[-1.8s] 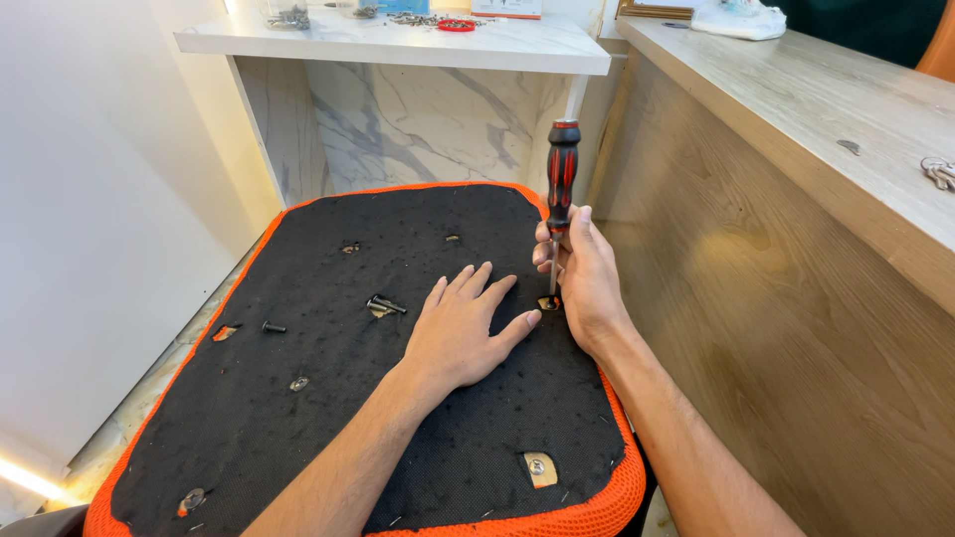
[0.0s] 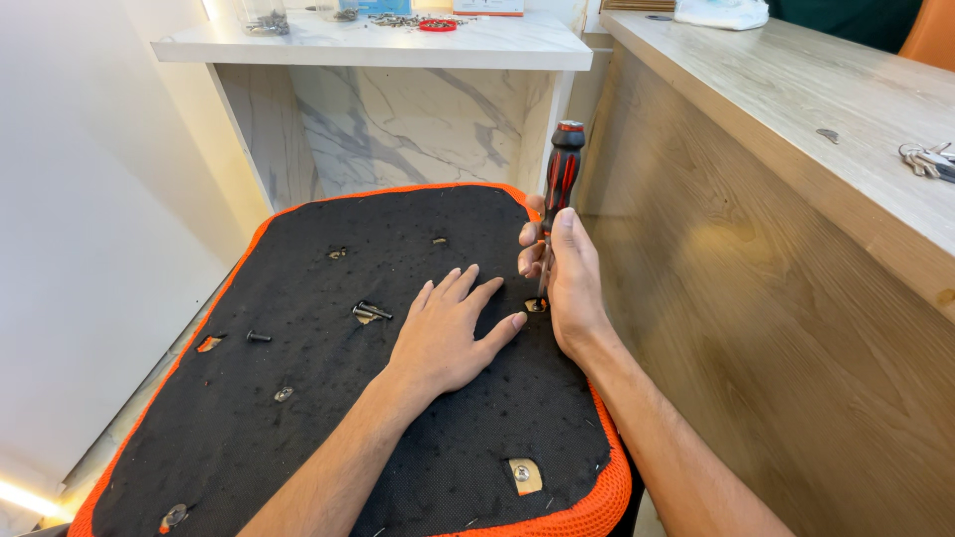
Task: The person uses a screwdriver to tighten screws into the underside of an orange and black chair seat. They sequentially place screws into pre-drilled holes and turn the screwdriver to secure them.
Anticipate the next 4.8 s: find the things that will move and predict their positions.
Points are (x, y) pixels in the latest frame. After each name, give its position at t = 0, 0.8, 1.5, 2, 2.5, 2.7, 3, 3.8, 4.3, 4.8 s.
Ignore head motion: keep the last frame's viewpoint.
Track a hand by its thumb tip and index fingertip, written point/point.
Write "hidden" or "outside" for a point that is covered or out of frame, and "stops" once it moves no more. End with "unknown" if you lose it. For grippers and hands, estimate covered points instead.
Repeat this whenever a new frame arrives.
red and black screwdriver: (557, 203) (567, 204) (552, 202) (549, 202) (561, 203) (581, 204) (543, 206) (548, 202) (547, 203) (548, 210)
right hand: (564, 216)/(533, 211) (550, 218)/(540, 212) (561, 215)/(529, 207) (561, 214)/(528, 216) (556, 214)/(539, 217) (574, 216)/(548, 207) (546, 220)/(530, 217) (551, 215)/(533, 217) (541, 219)/(528, 217) (575, 212)/(537, 214)

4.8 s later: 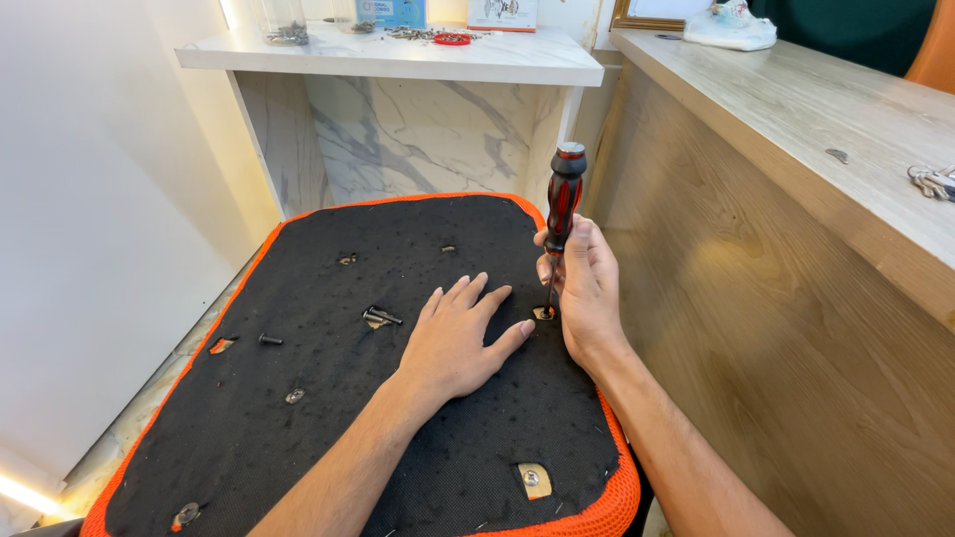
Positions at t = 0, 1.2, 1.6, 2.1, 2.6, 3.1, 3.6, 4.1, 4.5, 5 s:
red and black screwdriver: (560, 219) (562, 211) (560, 211) (559, 210) (546, 212) (548, 211) (576, 215) (586, 215) (573, 215) (540, 214)
right hand: (587, 221)/(549, 222) (567, 223)/(543, 221) (570, 223)/(539, 222) (563, 226)/(548, 230) (550, 230)/(539, 222) (551, 261)/(542, 234) (551, 276)/(550, 270) (554, 276)/(549, 273) (549, 272)/(534, 266) (545, 272)/(534, 262)

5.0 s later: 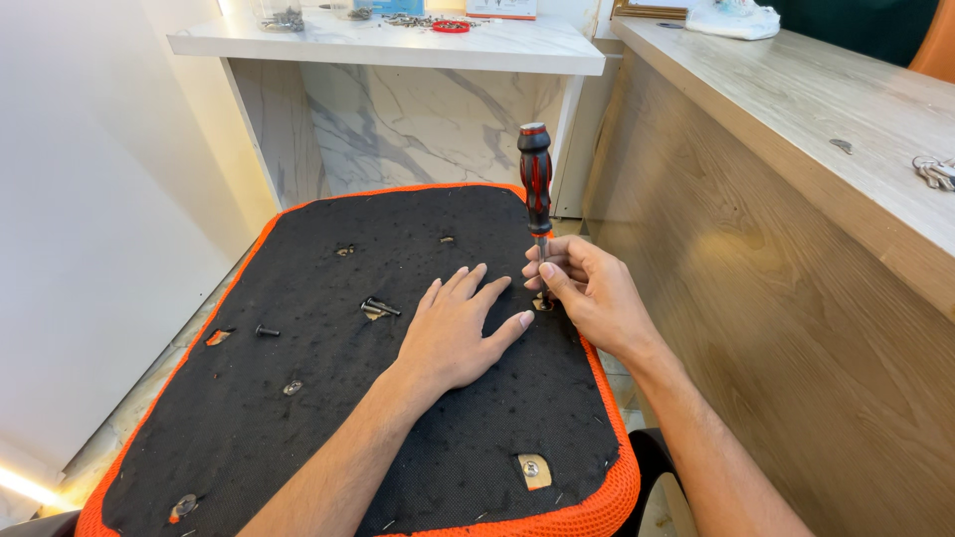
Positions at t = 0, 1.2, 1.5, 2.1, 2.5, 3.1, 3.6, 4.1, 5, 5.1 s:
red and black screwdriver: (539, 206) (603, 213) (583, 207) (583, 206) (581, 206) (550, 205) (586, 205) (591, 209) (548, 207) (549, 208)
right hand: (544, 264)/(533, 255) (565, 253)/(546, 250) (549, 264)/(550, 270) (547, 263)/(549, 270) (553, 265)/(538, 261) (542, 271)/(533, 267) (555, 257)/(535, 254) (555, 256)/(537, 263) (546, 270)/(533, 266) (545, 271)/(538, 265)

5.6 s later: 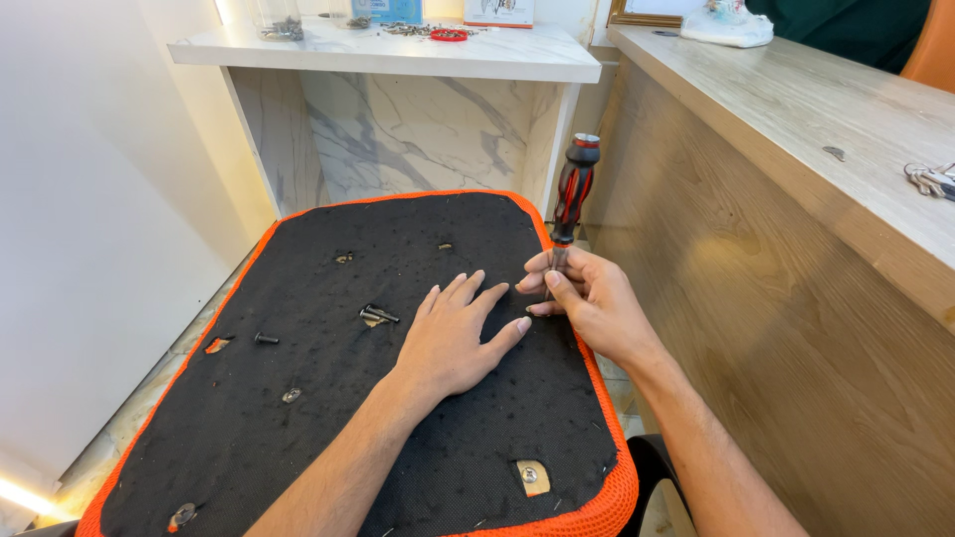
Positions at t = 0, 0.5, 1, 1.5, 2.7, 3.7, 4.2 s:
red and black screwdriver: (567, 213) (587, 214) (592, 217) (579, 214) stops

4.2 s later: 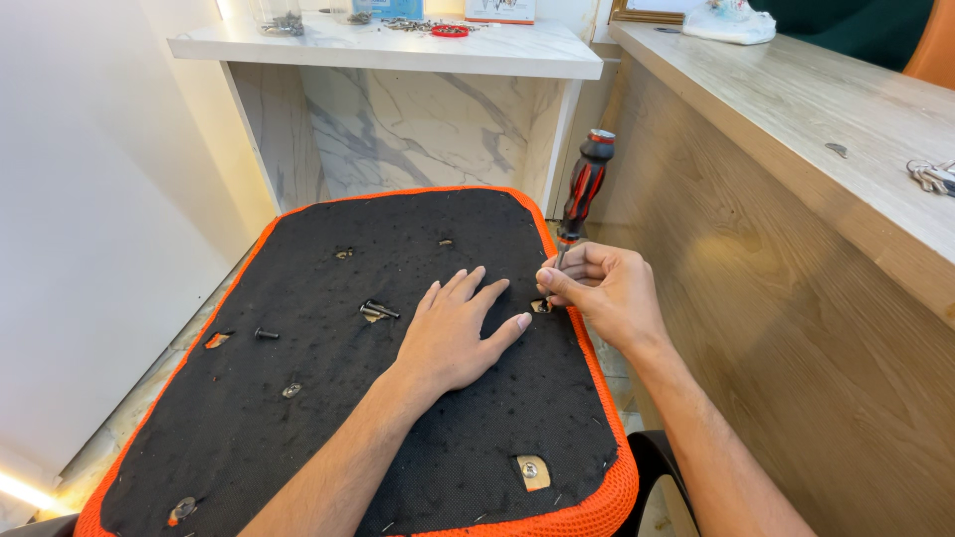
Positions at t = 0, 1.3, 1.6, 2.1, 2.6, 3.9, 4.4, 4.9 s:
right hand: (549, 272)/(551, 270) (544, 268)/(542, 268) (549, 269)/(532, 262) (549, 273)/(532, 262) (551, 270)/(537, 257) stops

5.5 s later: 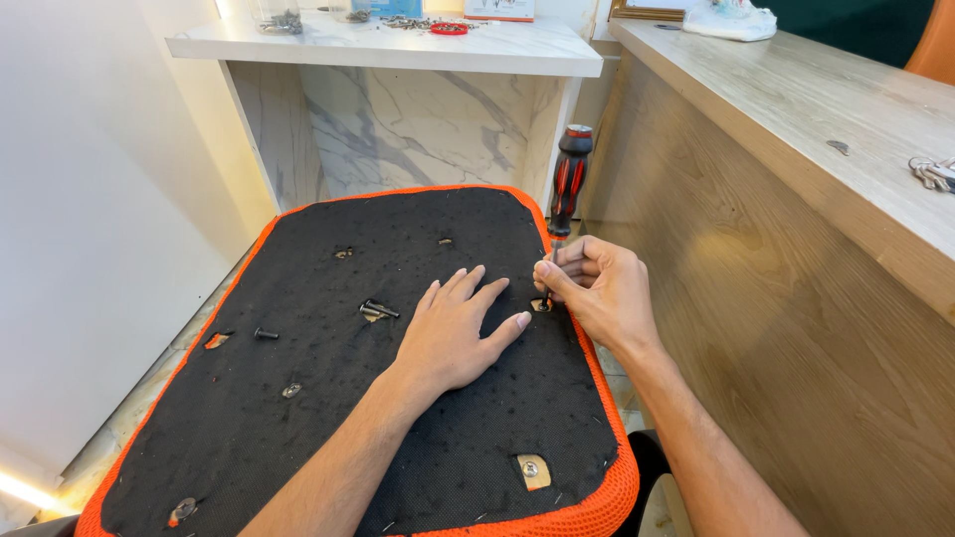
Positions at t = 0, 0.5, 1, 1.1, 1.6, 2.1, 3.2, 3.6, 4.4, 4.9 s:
red and black screwdriver: (563, 206) (555, 205) (569, 203) (557, 204) (565, 205) (566, 207) (595, 211) (585, 208) stops
right hand: (542, 264)/(551, 266) (545, 259)/(526, 252) (546, 257)/(531, 255) (543, 264)/(531, 258) (546, 262)/(533, 251) (548, 258)/(530, 253) (558, 258)/(542, 253) (556, 256)/(542, 256) (552, 266)/(527, 257) (560, 252)/(536, 253)

